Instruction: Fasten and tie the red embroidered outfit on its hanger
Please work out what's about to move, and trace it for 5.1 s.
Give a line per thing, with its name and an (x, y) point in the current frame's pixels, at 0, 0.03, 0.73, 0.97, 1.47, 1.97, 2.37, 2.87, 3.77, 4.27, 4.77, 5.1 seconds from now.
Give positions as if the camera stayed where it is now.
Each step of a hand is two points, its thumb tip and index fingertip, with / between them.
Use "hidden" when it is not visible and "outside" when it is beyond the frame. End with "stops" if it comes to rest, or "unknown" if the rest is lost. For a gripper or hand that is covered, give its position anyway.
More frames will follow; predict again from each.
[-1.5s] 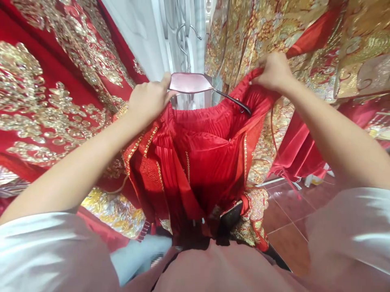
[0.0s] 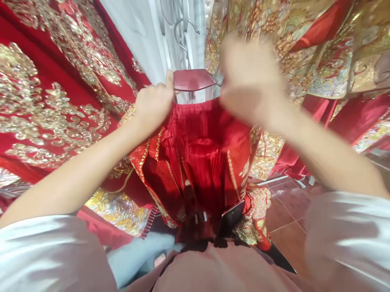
red pleated garment with gold embroidery: (195, 158) (194, 158) (187, 163) (189, 162) (188, 160) (202, 159) (195, 162) (193, 160) (190, 159) (192, 157) (197, 163) (198, 161)
pink and metal hanger: (193, 79) (191, 80) (190, 81) (190, 81) (183, 81) (188, 79) stops
left hand: (176, 93)/(168, 71) (176, 93)/(168, 71) (200, 170)/(188, 164) (213, 148)/(206, 141) (231, 94)/(228, 98) (218, 112)/(218, 107) (189, 180)/(188, 183) (160, 98)/(158, 93) (151, 81)/(148, 101) (163, 154)/(163, 152) (192, 174)/(193, 175) (195, 185)/(198, 186)
right hand: (220, 102)/(213, 92) (220, 102)/(213, 92) (245, 116)/(247, 122) (243, 120)/(249, 118) (249, 117)/(244, 115) unknown

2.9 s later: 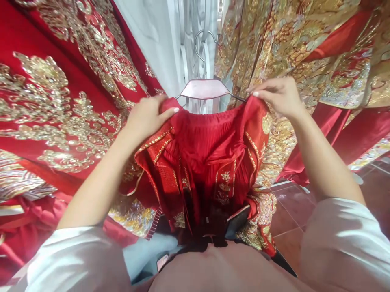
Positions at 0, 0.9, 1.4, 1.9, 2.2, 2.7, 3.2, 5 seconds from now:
left hand: (176, 105)/(173, 100) (167, 89)/(162, 106) (177, 160)/(176, 157) (198, 178)/(200, 179) (201, 188)/(204, 189) (202, 192)/(205, 191) (204, 193)/(206, 193) unknown
right hand: (249, 92)/(247, 95) (259, 104)/(254, 119) (251, 158)/(249, 162) (203, 177)/(202, 178) (201, 185)/(202, 189) (205, 180)/(207, 184) (198, 157)/(196, 165) (209, 157)/(210, 167)

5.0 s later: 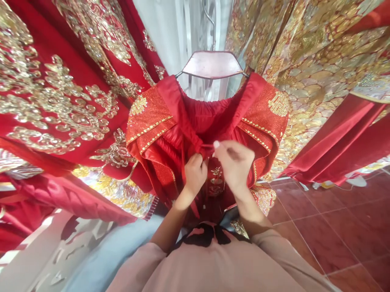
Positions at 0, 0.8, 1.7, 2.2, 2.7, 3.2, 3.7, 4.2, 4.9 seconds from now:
right hand: (210, 149)/(210, 160) (217, 178)/(218, 170) (211, 159)/(209, 153) (223, 153)/(216, 145) (280, 112)/(272, 96) (213, 137)/(211, 137) (212, 128)/(201, 116) (222, 119)/(222, 127) (231, 116)/(234, 118)

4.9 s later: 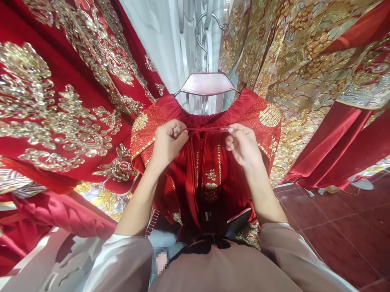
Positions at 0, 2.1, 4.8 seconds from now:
red pleated garment with gold embroidery: (206, 156) (194, 144) (194, 144)
red and gold sequined garment: (251, 232) (261, 214) (55, 212)
left hand: (186, 131)/(185, 136) (234, 202)/(239, 200) (157, 104)/(152, 99)
right hand: (227, 128)/(230, 129) (257, 211)/(261, 205) (141, 108)/(144, 110)

